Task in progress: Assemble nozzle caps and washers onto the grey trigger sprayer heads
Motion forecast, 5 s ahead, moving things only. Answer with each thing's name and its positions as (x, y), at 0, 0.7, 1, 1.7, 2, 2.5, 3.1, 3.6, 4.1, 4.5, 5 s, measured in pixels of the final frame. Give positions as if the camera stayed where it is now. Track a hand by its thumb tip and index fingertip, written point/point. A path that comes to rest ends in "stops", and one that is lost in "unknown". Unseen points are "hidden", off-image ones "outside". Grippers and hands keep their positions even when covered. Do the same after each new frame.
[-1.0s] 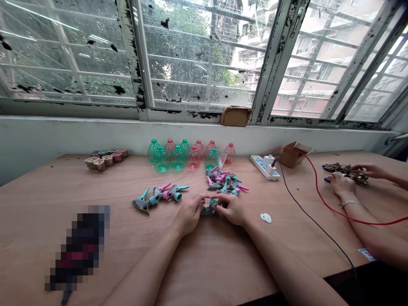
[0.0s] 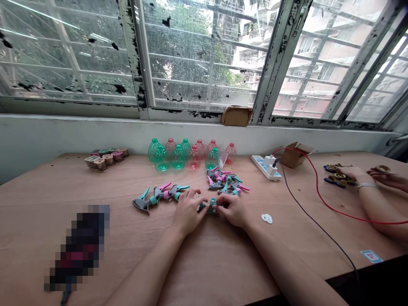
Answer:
grey sprayer head with teal trigger: (208, 206) (207, 206) (206, 209) (207, 208) (206, 209) (206, 210) (207, 213) (208, 215) (207, 213) stops
left hand: (206, 206)/(208, 202) (210, 213)/(212, 203) (212, 216)/(215, 208) (210, 216)/(217, 205) (209, 216)/(215, 207) (209, 216)/(216, 207) (209, 220)/(218, 212) (211, 222)/(219, 212) (213, 220)/(218, 212) (213, 219)/(218, 210) (214, 220)/(216, 209)
right hand: (214, 206)/(216, 207) (211, 210)/(215, 211) (214, 212)/(212, 204) (223, 206)/(226, 212) (227, 203)/(226, 209) (227, 208)/(225, 212) (224, 207)/(223, 210) stops

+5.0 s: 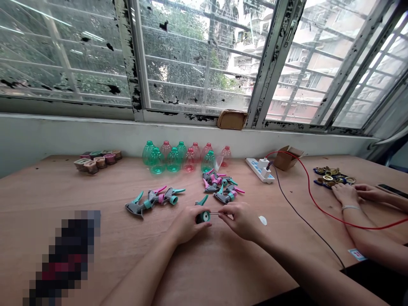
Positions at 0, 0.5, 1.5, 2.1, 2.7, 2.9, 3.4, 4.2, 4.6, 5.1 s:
grey sprayer head with teal trigger: (203, 217) (203, 217) (202, 216) (202, 215) (202, 210) (197, 202) (158, 193) (152, 198) stops
grey sprayer head with teal trigger: (223, 196) (223, 196) (223, 196) (223, 196) (223, 196) (223, 196) (232, 199) (201, 207) stops
metal tweezers: (217, 213) (217, 216) (221, 215) (274, 216) (219, 193) (217, 191) (215, 198) (211, 211) (210, 205) (210, 200)
small white washer: (206, 217) (209, 216) (211, 214) (261, 215) hidden hidden hidden hidden hidden hidden
left hand: (211, 225)/(212, 213) (211, 224)/(212, 213) (209, 223)/(212, 214) (208, 220)/(211, 211) (206, 218)/(209, 211) (195, 208)/(203, 200) (173, 195)/(169, 187) (197, 215)/(205, 206) (202, 215)/(202, 210) (201, 214)/(200, 211)
right hand: (220, 215)/(219, 216) (220, 217)/(218, 218) (226, 218)/(228, 226) (280, 222)/(278, 226) (218, 188)/(218, 189) (214, 194)/(218, 192) (232, 212)/(227, 197) (208, 220)/(201, 201) (210, 206)/(208, 209) (212, 205)/(212, 210)

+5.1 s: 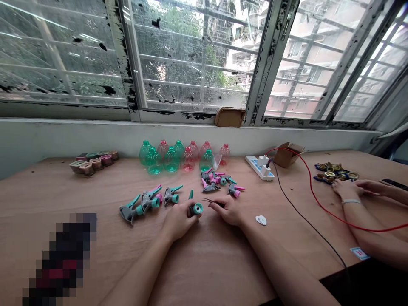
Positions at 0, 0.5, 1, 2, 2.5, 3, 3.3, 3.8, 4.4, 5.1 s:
metal tweezers: (208, 201) (208, 202) (208, 204) (209, 210) (206, 211) (205, 207) (205, 207) (205, 207) (204, 210) (236, 198)
small white washer: (198, 208) (196, 209) (195, 209) (198, 209) (197, 211) (196, 208) (197, 207) (197, 207) (198, 209) (230, 196)
left hand: (199, 215)/(197, 212) (199, 213)/(197, 216) (193, 214)/(197, 210) (194, 214)/(194, 217) (195, 216)/(195, 219) (197, 214)/(196, 215) stops
right hand: (210, 205)/(210, 210) (210, 206)/(207, 210) (210, 206)/(205, 205) (208, 209)/(215, 214) (207, 211)/(212, 213) (205, 207)/(210, 213) (204, 207)/(209, 212) (205, 207)/(210, 213) (204, 209)/(207, 214) (237, 199)/(240, 204)

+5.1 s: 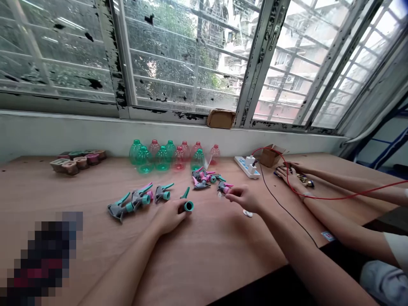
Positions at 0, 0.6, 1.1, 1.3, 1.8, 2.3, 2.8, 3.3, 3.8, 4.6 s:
grey sprayer head with teal trigger: (186, 207) (185, 206) (186, 206) (186, 207) (177, 200) (150, 190) stops
grey sprayer head with pink trigger: (223, 188) (223, 188) (223, 188) (223, 188) (223, 188) (223, 186) (224, 185) (224, 187) (200, 196) (194, 217)
metal tweezers: (225, 196) (254, 206) (234, 194) (216, 184) (211, 187) (213, 186) (213, 185) (205, 190) (196, 195) (194, 193)
small white washer: (219, 194) (249, 210) hidden hidden hidden hidden hidden hidden hidden hidden
left hand: (188, 212)/(188, 213) (188, 212)/(187, 213) (188, 212)/(187, 213) (188, 212)/(189, 212) (179, 201)/(182, 193) (148, 193)/(153, 186) (189, 214)/(194, 211) (189, 213)/(192, 213) (188, 206)/(189, 199) (186, 226)/(204, 216)
right hand: (226, 196)/(228, 200) (257, 206)/(261, 208) (235, 195)/(235, 199) (212, 185)/(213, 192) (208, 187)/(210, 196) (210, 185)/(212, 194) (211, 187)/(212, 183) (224, 190)/(224, 186) (199, 200)/(196, 193) (197, 197)/(196, 194)

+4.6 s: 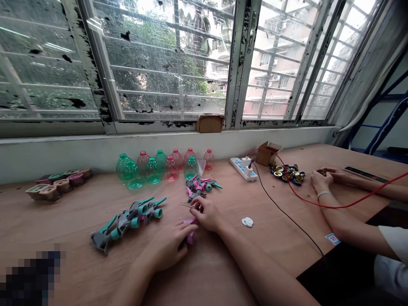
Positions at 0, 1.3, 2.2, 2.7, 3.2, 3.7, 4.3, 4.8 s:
grey sprayer head with pink trigger: (189, 234) (176, 222) (178, 222) (180, 227) (178, 229) (176, 223) stops
metal tweezers: (188, 206) (187, 217) (190, 217) (192, 223) (190, 225) (188, 221) (186, 216) (186, 216)
small white washer: hidden (179, 221) (181, 221) (183, 227) (181, 229) (179, 223) (178, 219) (178, 218)
left hand: (182, 245)/(201, 230) (178, 225)/(184, 211) (182, 225)/(185, 214) (185, 230)/(191, 221) (183, 233)/(189, 226) (182, 227)/(185, 216) (183, 224)/(184, 214) (184, 224)/(185, 215)
right hand: (191, 210)/(191, 206) (192, 217)/(189, 217) (192, 217)/(197, 221) (195, 222)/(194, 226) (193, 225)/(194, 229) (191, 222)/(191, 226) (189, 217)/(189, 222) (188, 219)/(187, 222)

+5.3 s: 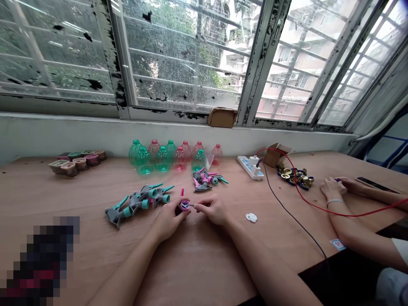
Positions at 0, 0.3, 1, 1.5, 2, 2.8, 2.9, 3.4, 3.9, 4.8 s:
grey sprayer head with pink trigger: (182, 207) (183, 209) (184, 211) (187, 212) (185, 211) (154, 185) stops
grey sprayer head with pink trigger: (201, 187) (201, 187) (201, 187) (201, 187) (201, 187) (201, 187) (201, 187) (201, 187) (201, 192) (187, 217)
metal tweezers: (193, 205) (191, 211) (222, 198) (257, 210) (219, 192) hidden hidden hidden (212, 192) (204, 203)
small white washer: (185, 205) (184, 211) (217, 196) (252, 212) hidden hidden hidden hidden hidden hidden
left hand: (190, 209)/(191, 203) (192, 213)/(193, 204) (190, 216)/(193, 205) (190, 217)/(196, 208) (190, 215)/(193, 209) (157, 196)/(159, 183) (157, 195)/(156, 186) (179, 201)/(182, 195) (189, 220)/(193, 218) (184, 224)/(197, 205)
right hand: (195, 207)/(194, 212) (192, 211)/(190, 215) (224, 199)/(223, 201) (260, 209)/(264, 213) (220, 193)/(217, 194) (204, 197)/(204, 187) (205, 198)/(203, 192) (203, 198)/(204, 185) (214, 193)/(212, 193) (209, 206)/(209, 209)

